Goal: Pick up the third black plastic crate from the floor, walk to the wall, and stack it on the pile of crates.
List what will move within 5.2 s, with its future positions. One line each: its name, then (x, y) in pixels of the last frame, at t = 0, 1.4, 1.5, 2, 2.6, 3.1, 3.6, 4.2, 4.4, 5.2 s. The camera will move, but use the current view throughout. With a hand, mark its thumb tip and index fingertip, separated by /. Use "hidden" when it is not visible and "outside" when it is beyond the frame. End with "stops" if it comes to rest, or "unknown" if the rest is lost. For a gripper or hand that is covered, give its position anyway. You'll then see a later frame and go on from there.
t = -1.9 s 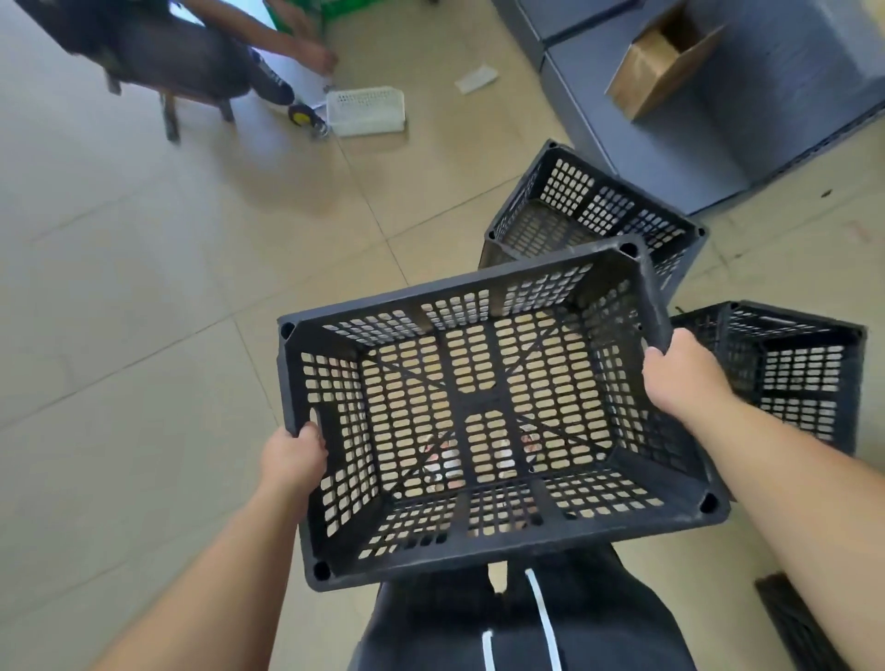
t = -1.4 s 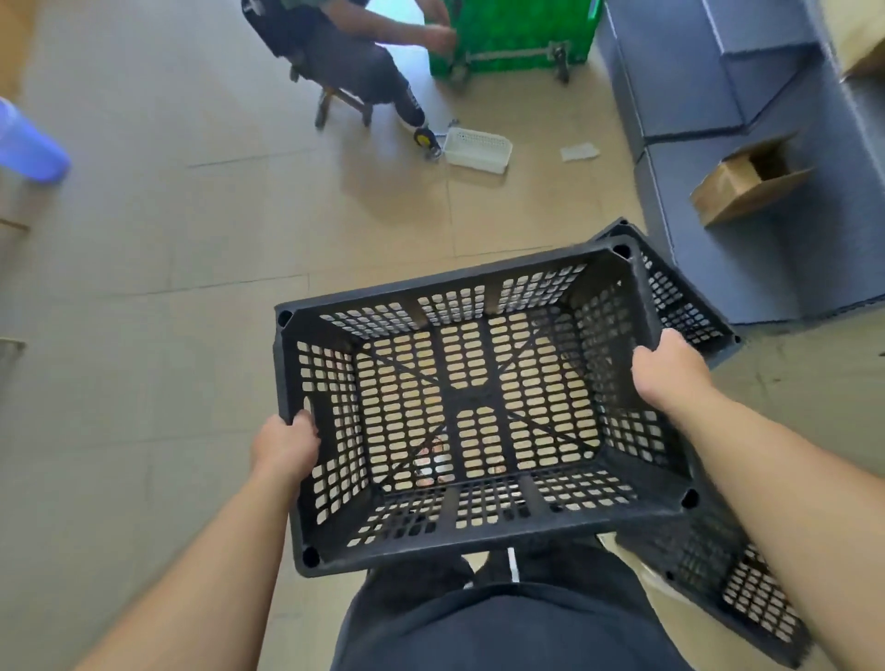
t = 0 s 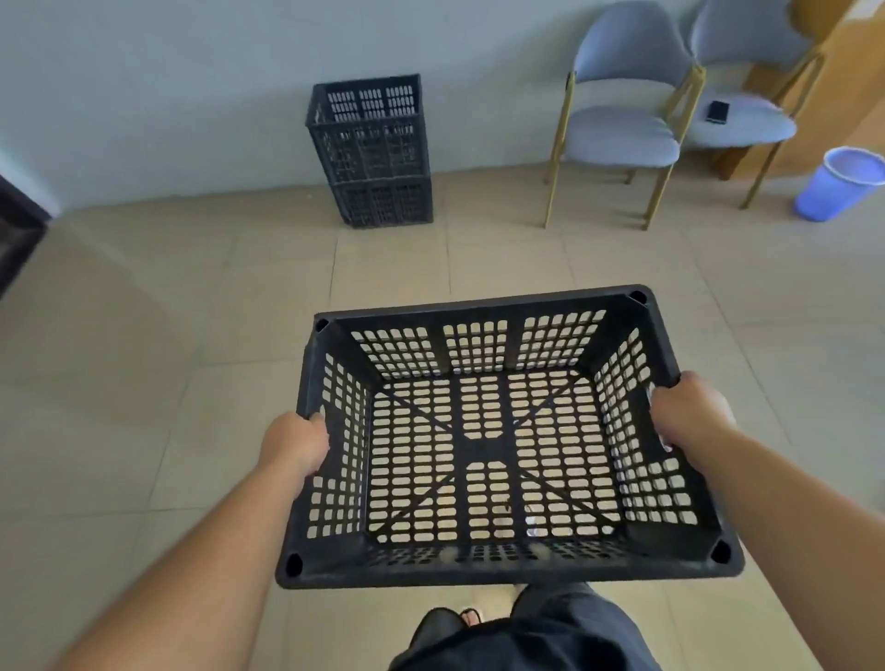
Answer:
black plastic crate: (491, 440) (349, 115) (352, 99) (338, 39) outside outside stops
left hand: (313, 414)/(315, 434) (258, 134)/(262, 144) (263, 117)/(268, 131) (260, 67)/(267, 76) (267, 22)/(271, 32) (281, 10)/(283, 30) (286, 20)/(289, 35) stops
right hand: (665, 394)/(665, 394) (454, 115)/(459, 123) (453, 103)/(458, 110) (424, 43)/(429, 52) (408, 6)/(413, 16) outside/(414, 5) outside/(407, 8) (404, 8)/(414, 16) stops

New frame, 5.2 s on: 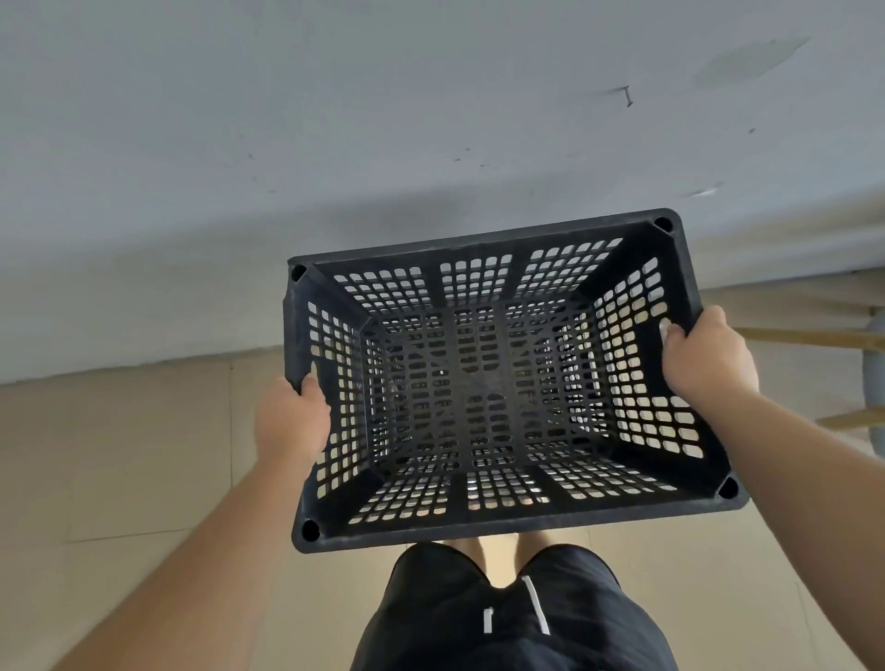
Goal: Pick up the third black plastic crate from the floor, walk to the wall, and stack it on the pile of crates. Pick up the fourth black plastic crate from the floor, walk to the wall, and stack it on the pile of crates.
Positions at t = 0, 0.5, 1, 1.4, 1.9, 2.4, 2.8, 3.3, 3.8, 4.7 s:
black plastic crate: (495, 385) (502, 388) (521, 410) (494, 431) (494, 431) (494, 431) hidden hidden hidden hidden
left hand: (308, 372)/(315, 388) (306, 368)/(313, 385) (350, 424)/(303, 381) (506, 419)/(496, 364) (710, 639)/(727, 553) outside outside unknown
right hand: (675, 322)/(693, 334) (677, 324)/(693, 336) (687, 343)/(715, 323) (739, 461)/(777, 427) outside outside outside unknown

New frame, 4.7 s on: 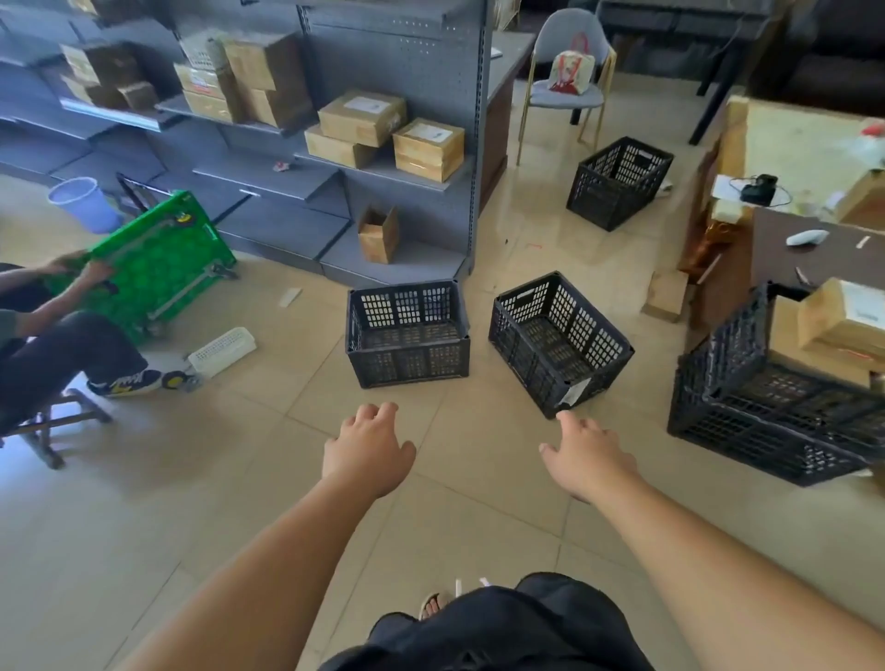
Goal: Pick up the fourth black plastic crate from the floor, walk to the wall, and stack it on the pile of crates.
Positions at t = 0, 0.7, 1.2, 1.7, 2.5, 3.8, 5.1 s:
black plastic crate: (408, 333) (408, 333) (408, 333) (408, 333) (408, 333) (406, 309) (388, 242)
left hand: (409, 439)/(395, 405) (400, 273)/(383, 263) (366, 230)/(359, 228) (364, 224)/(355, 226) (356, 296)/(350, 299) (340, 291)/(343, 297) (294, 248)/(302, 261)
right hand: (544, 437)/(560, 414) (488, 261)/(500, 254) (437, 222)/(450, 220) (435, 217)/(448, 218) (445, 286)/(457, 288) (464, 279)/(468, 282) (440, 166)/(447, 170)

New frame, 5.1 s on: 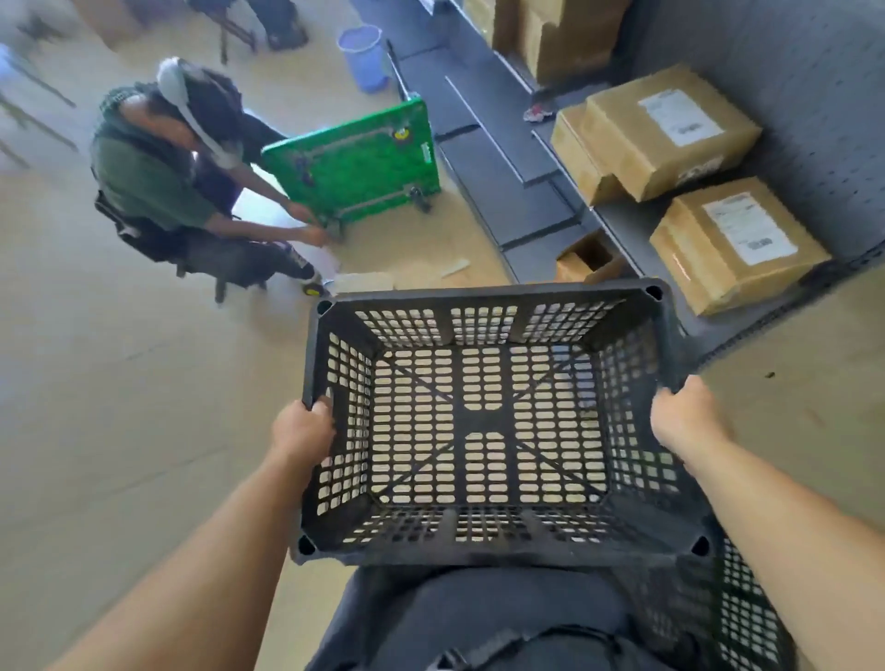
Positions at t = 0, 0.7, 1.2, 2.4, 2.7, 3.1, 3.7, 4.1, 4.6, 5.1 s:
black plastic crate: (491, 422) outside outside hidden hidden hidden hidden hidden hidden hidden
left hand: (321, 399)/(323, 418) outside outside unknown
right hand: (667, 389)/(682, 393) (247, 497)/(269, 479) outside outside outside unknown

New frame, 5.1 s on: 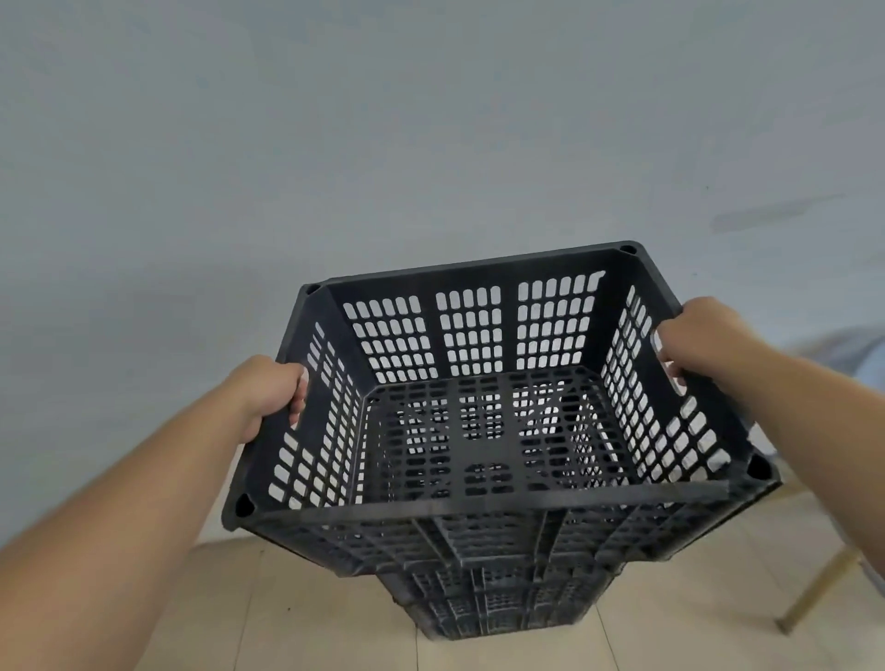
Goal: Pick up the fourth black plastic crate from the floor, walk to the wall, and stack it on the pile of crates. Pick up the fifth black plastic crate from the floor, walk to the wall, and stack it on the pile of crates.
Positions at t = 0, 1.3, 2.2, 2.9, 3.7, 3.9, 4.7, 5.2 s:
black plastic crate: (487, 415) (499, 375) (503, 372) (512, 382) (488, 379) (488, 379) hidden hidden
left hand: (289, 384)/(296, 399) (320, 365)/(331, 377) (331, 357)/(332, 367) (342, 355)/(323, 359) (556, 324)/(548, 292) (643, 352)/(639, 313) unknown
right hand: (676, 350)/(667, 362) (635, 333)/(638, 336) (634, 336)/(637, 336) (648, 325)/(647, 336) (696, 337)/(719, 299) (775, 386)/(816, 353) unknown

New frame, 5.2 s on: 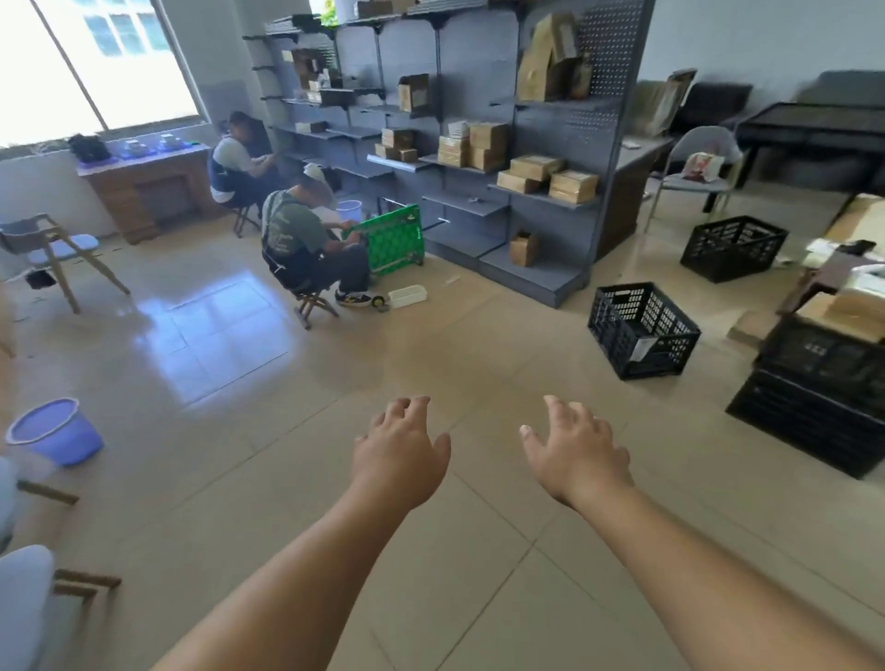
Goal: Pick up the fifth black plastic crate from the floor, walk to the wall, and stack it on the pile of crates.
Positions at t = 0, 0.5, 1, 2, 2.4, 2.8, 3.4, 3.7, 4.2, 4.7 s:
left hand: (445, 427)/(424, 390) (507, 311)/(498, 293) (565, 268)/(559, 251) (588, 193)/(584, 188) (621, 187)/(619, 184) (645, 183)/(642, 182) (661, 197)/(661, 200) (656, 210)/(656, 214) (642, 246)/(641, 249) (630, 276)/(628, 278)
right hand: (525, 421)/(551, 392) (565, 321)/(591, 312) (614, 292)/(632, 288) (626, 209)/(643, 208) (659, 208)/(676, 211) (681, 205)/(696, 210) (688, 215)/(699, 225) (691, 230)/(698, 239) (677, 271)/(683, 281) (665, 308)/(670, 318)

